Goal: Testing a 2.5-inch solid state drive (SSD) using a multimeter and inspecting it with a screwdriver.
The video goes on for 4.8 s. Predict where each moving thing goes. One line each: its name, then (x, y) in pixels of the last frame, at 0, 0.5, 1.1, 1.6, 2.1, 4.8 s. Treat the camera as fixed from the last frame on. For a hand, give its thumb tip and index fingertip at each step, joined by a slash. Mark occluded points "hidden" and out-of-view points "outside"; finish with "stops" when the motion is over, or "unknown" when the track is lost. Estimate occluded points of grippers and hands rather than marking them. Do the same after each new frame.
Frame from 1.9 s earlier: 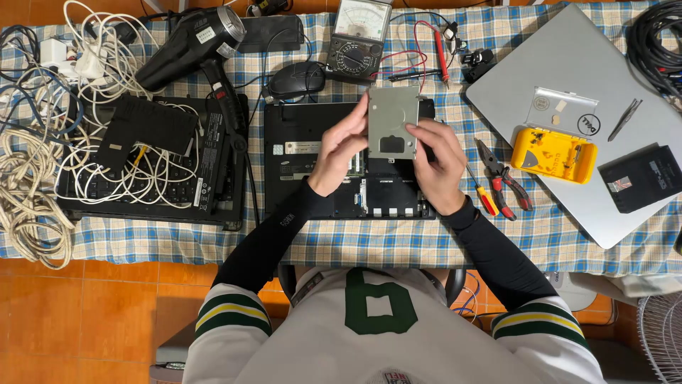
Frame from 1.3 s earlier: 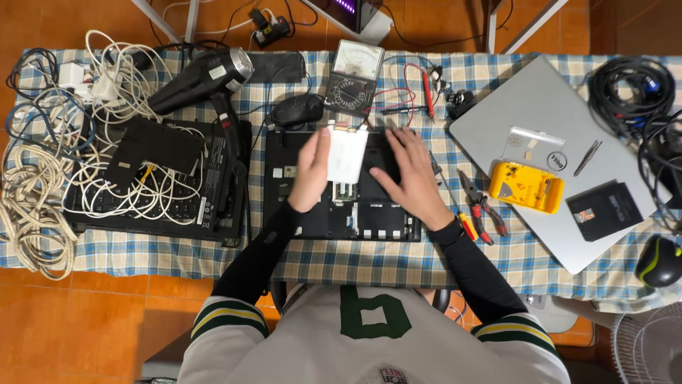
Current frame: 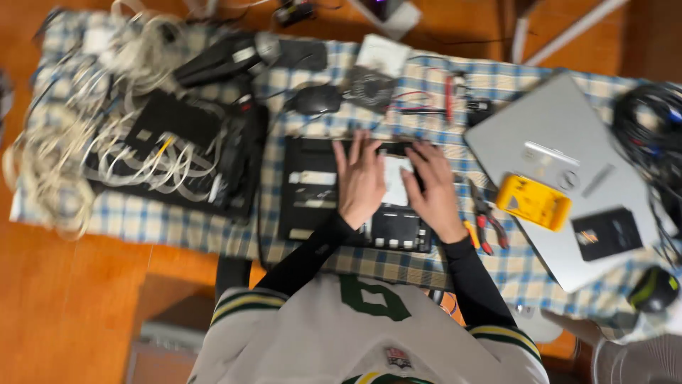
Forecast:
left hand: (382, 158)/(376, 143) (238, 175)/(233, 162) (289, 134)/(277, 117) (310, 139)/(303, 119) (310, 145)/(302, 128) (350, 85)/(352, 65)
right hand: (404, 172)/(410, 150) (397, 172)/(401, 154) (400, 167)/(402, 148) (394, 165)/(403, 139) (400, 168)/(404, 143) (538, 115)/(537, 117)

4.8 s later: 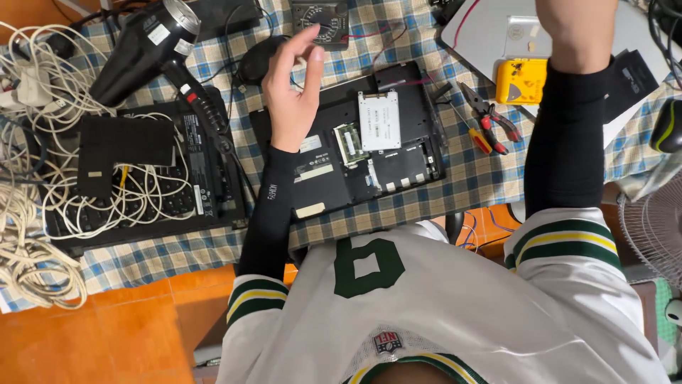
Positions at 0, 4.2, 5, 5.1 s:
black multimeter probe: hidden hidden (372, 83) (357, 70)
left hand: (322, 53)/(316, 30) outside (380, 51)/(386, 27) (357, 52)/(351, 38)
right hand: (523, 3)/(522, 6) (392, 38)/(396, 30) (374, 68)/(375, 14) (408, 56)/(400, 7)

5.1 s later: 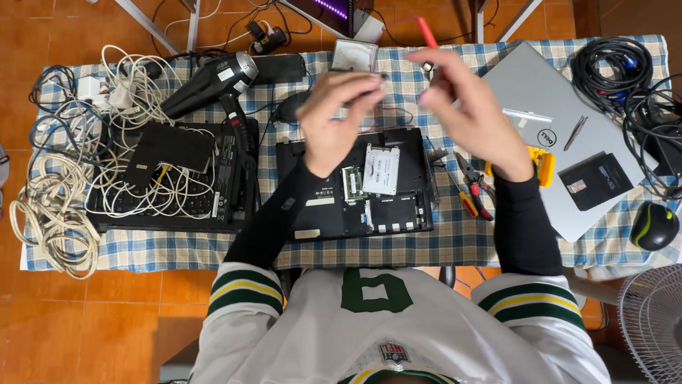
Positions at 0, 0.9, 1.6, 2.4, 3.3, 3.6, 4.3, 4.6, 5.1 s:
red multimeter probe: (429, 37) (454, 110) (441, 117) (438, 118) (432, 125) (432, 126) (431, 132) stops
black multimeter probe: (379, 112) (356, 109) (356, 112) (369, 111) (374, 115) stops
left hand: (378, 94)/(374, 82) (361, 113)/(361, 111) (361, 110)/(364, 111) (371, 113)/(373, 111) (379, 118)/(376, 111) (383, 123)/(377, 113) (383, 127)/(377, 119) (381, 127)/(372, 118) (379, 127)/(371, 120)
right hand: (418, 103)/(418, 66) (444, 110)/(439, 108) (431, 116)/(427, 115) (428, 121)/(422, 120) (418, 125)/(418, 126) (418, 126)/(416, 125) (418, 132)/(414, 132) stops

